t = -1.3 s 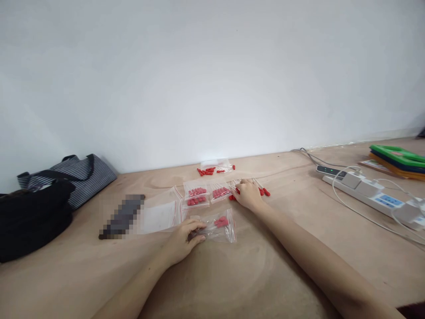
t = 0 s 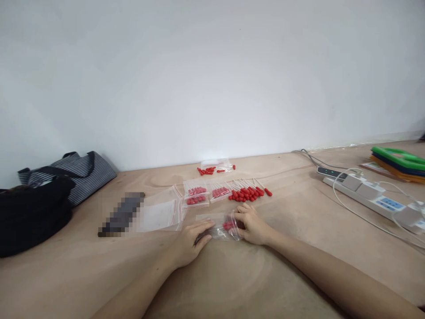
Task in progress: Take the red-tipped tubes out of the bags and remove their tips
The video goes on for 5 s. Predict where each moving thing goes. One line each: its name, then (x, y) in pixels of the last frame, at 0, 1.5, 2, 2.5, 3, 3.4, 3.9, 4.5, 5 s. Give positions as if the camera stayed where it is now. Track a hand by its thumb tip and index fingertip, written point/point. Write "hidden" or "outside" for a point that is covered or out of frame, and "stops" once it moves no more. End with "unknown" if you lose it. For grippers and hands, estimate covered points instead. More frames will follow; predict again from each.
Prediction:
clear zip bag: (219, 228) (219, 229) (173, 206) (161, 211) stops
clear zip bag: (220, 190) (220, 190) (220, 190) (220, 190) (219, 193) (226, 222) (224, 216) (213, 222) (204, 238)
bunch of red-tipped tubes: (225, 227) (266, 188) (262, 190) (262, 189) (262, 189) (262, 189) hidden hidden hidden
bunch of red-tipped tubes: (220, 191) (220, 191) (220, 191) (220, 191) (223, 208) (227, 227) (226, 220) (222, 227) hidden
left hand: (209, 236)/(217, 224) (208, 238)/(212, 229) (166, 207)/(169, 203) (172, 215)/(173, 203) (177, 220)/(174, 206) (179, 214)/(181, 206) (230, 242)/(230, 238) (225, 242)/(225, 253) (228, 236)/(222, 243)
right hand: (230, 232)/(228, 223) (262, 188)/(263, 191) (258, 192)/(257, 194) (228, 205)/(225, 204) (224, 200)/(221, 201) (236, 237)/(231, 240) (233, 228)/(236, 232) (233, 230)/(233, 229) (225, 223)/(234, 236)

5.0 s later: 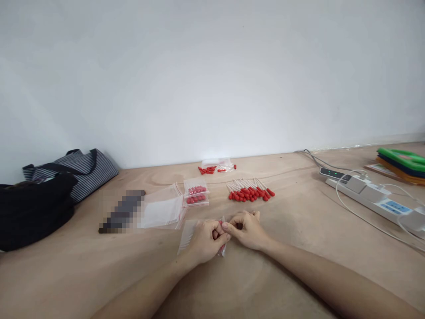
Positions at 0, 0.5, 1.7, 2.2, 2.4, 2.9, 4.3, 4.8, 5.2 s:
clear zip bag: (203, 237) (204, 234) (204, 233) (207, 232) (210, 228) stops
bunch of red-tipped tubes: hidden hidden hidden (211, 223) (213, 221) (220, 227) (228, 187) (223, 191) (215, 193)
bunch of red-tipped tubes: hidden hidden (216, 237) (212, 236) (214, 230) (216, 230) stops
left hand: (227, 236)/(220, 243) (224, 230)/(220, 239) (218, 223)/(218, 230) (203, 239)/(207, 222) (207, 233)/(211, 218) (208, 233)/(213, 222) stops
right hand: (224, 223)/(233, 236) (227, 222)/(231, 234) (230, 224)/(231, 232) (223, 236)/(218, 229) (226, 240)/(218, 213) (219, 239)/(225, 228) (228, 188)/(227, 190) (220, 196)/(222, 197) (228, 234)/(224, 229)

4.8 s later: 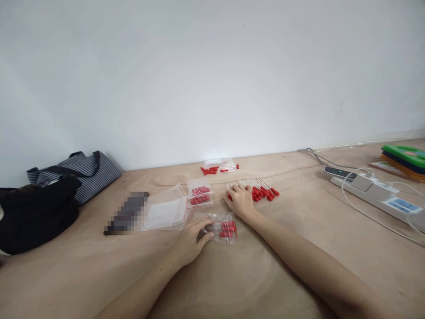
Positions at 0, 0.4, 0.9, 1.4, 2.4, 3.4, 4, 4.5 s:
clear zip bag: (216, 228) (215, 227) (217, 228) (218, 229) (217, 228) (158, 208) (164, 208) (164, 208)
bunch of red-tipped tubes: (223, 229) (224, 228) (230, 228) (251, 207) (226, 194) stops
left hand: (211, 234)/(215, 223) (212, 233)/(216, 223) (213, 233)/(218, 223) (213, 233)/(217, 224) (212, 233)/(217, 224) (179, 204)/(181, 197) (221, 198)/(224, 194) (221, 203)/(223, 193)
right hand: (224, 196)/(227, 197) (235, 234)/(230, 230) (236, 235)/(225, 227) (254, 210)/(251, 205) (222, 198)/(226, 196) (226, 200)/(226, 200) (231, 196)/(230, 199) (250, 200)/(250, 204)

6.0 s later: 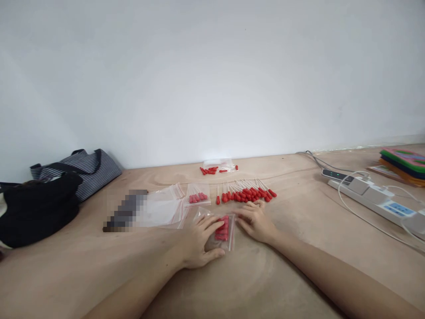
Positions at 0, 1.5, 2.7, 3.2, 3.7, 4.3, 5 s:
clear zip bag: (212, 230) (212, 248) (219, 241) (218, 234) (217, 230) (216, 227) (216, 226)
bunch of red-tipped tubes: (218, 229) (218, 242) (219, 240) (220, 233) (219, 229) stops
left hand: (224, 255)/(226, 222) (222, 223)/(226, 229) (223, 256)/(222, 221) (217, 249)/(223, 221) (215, 244)/(218, 224) (211, 237)/(217, 223) (210, 234)/(216, 224)
right hand: (238, 217)/(233, 215) (227, 229)/(231, 237) (238, 227)/(235, 225) (230, 239)/(229, 232) (231, 224)/(236, 230) (230, 231)/(222, 226) (231, 226)/(230, 221)

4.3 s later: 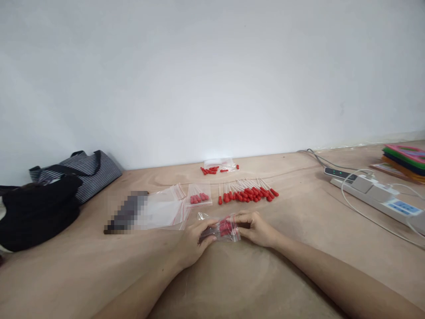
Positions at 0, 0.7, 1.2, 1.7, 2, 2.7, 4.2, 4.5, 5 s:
bunch of red-tipped tubes: (226, 223) (228, 222) (246, 181) (221, 192) (216, 196) stops
bunch of red-tipped tubes: (222, 229) (221, 229) (220, 227) (220, 227) (220, 227) (223, 229) (236, 233) (243, 227) (253, 219)
right hand: (232, 232)/(224, 227) (234, 227)/(232, 221) (257, 183)/(259, 182) (219, 198)/(219, 200) (229, 197)/(229, 199) (231, 236)/(223, 226) (240, 240)/(233, 237) (249, 233)/(244, 229) (257, 225)/(252, 220)

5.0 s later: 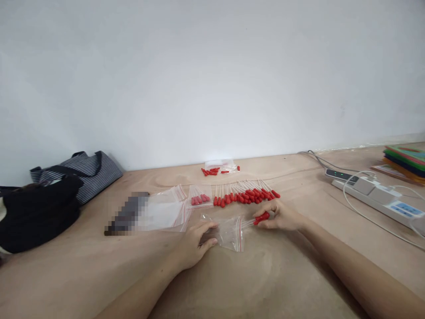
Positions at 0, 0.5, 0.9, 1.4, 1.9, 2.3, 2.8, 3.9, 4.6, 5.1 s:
clear zip bag: (222, 233) (223, 233) (222, 232) (221, 230) (221, 229) (222, 231) (222, 231) (222, 231) (222, 227) (202, 220)
bunch of red-tipped tubes: (255, 221) (244, 183) (224, 191) (227, 195) stops
single red-tipped tube: hidden hidden hidden hidden (241, 180) (232, 176) hidden (235, 180) hidden hidden
left hand: (214, 241)/(220, 227) (215, 240)/(219, 228) (214, 239)/(219, 230) (214, 240)/(219, 231) (214, 238)/(219, 230) (214, 239)/(219, 231) (213, 241)/(219, 231) (214, 239)/(219, 230) (216, 242)/(222, 224) (188, 209)/(196, 200)
right hand: (259, 226)/(254, 222) (245, 185)/(244, 182) (217, 193)/(220, 197) (241, 196)/(240, 198) (255, 191)/(252, 187) (236, 179)/(230, 177) (232, 181)/(229, 179) (234, 183)/(234, 179) (240, 256)/(240, 249) (246, 233)/(243, 237)

